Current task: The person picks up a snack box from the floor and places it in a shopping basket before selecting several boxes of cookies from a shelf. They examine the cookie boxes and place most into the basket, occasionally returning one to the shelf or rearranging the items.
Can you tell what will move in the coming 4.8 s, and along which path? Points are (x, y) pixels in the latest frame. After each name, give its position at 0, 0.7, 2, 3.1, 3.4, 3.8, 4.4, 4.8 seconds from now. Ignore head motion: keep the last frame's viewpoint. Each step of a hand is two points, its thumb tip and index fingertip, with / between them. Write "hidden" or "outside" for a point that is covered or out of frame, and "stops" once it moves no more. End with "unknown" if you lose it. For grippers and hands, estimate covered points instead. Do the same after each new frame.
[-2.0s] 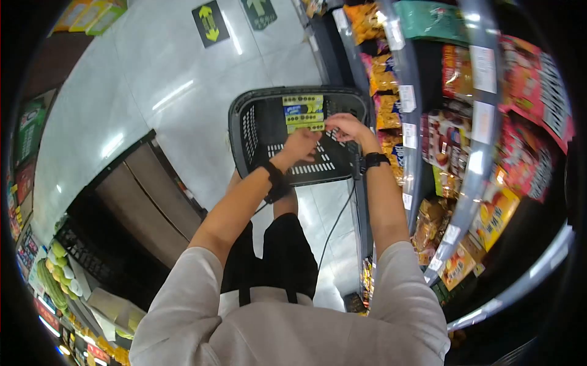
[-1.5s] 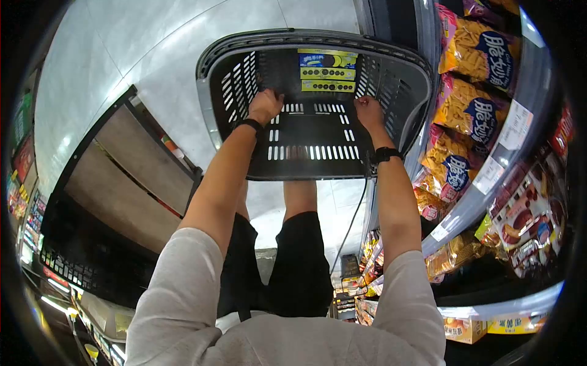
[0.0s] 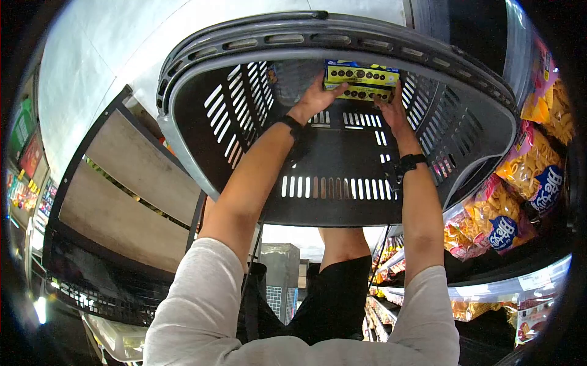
green and blue Oreo box: (361, 75) (348, 78) (342, 95) hidden hidden hidden hidden hidden
green and blue Oreo box: (362, 93) (344, 98) (342, 117) hidden hidden hidden hidden hidden
left hand: (350, 87)/(332, 73) (325, 78)/(306, 76) (320, 92)/(291, 73) unknown
right hand: (372, 95)/(396, 78) (357, 99)/(380, 86) (381, 104)/(378, 111) unknown

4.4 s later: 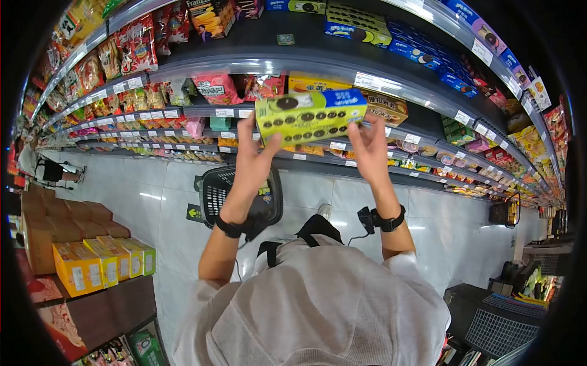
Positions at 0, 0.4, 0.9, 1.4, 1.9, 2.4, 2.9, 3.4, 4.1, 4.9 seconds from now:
green and blue Oreo box: (311, 110) (390, 43) (417, 50) (424, 51) (353, 45) (356, 38) (359, 36) (361, 38) (364, 38) (363, 31)
green and blue Oreo box: (312, 134) (383, 66) (411, 64) (428, 75) (425, 71) (425, 71) (425, 71) (426, 70) (422, 68) (386, 47)
left hand: (277, 136)/(262, 113) (363, 55)/(347, 29) (414, 55)/(394, 32) (403, 56)/(394, 37) (325, 46)/(312, 39) (334, 43)/(328, 27) (343, 39)/(329, 23) (342, 42)/(336, 26) (346, 39)/(337, 26) (366, 62)/(366, 34)
right hand: (350, 127)/(359, 118) (421, 70)/(430, 63) (434, 69)/(442, 67) (444, 71)/(456, 66) (384, 62)/(392, 46) (388, 52)/(393, 44) (391, 51)/(395, 45) (398, 60)/(412, 44) (395, 66)/(407, 49) (396, 64)/(411, 33)

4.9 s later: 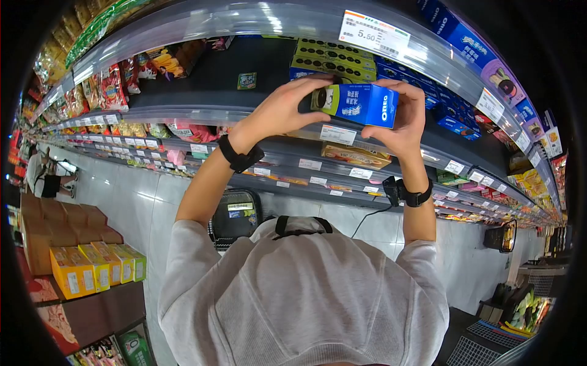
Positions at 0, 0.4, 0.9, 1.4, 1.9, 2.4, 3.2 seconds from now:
green and blue Oreo box: (353, 102) (316, 96) (270, 94) (229, 87) (265, 94) (325, 99) (333, 88)
left hand: (326, 123)/(329, 83) (283, 109)/(291, 80) (253, 104)/(220, 76) (228, 97)/(211, 79) (235, 109)/(253, 81) (282, 100)/(280, 79) (307, 93)/(295, 75)
right hand: (357, 137)/(387, 87) (345, 120)/(364, 83) (312, 116)/(326, 91) (242, 142)/(266, 107) (283, 97)/(309, 59) (356, 118)/(371, 100) (362, 107)/(378, 83)

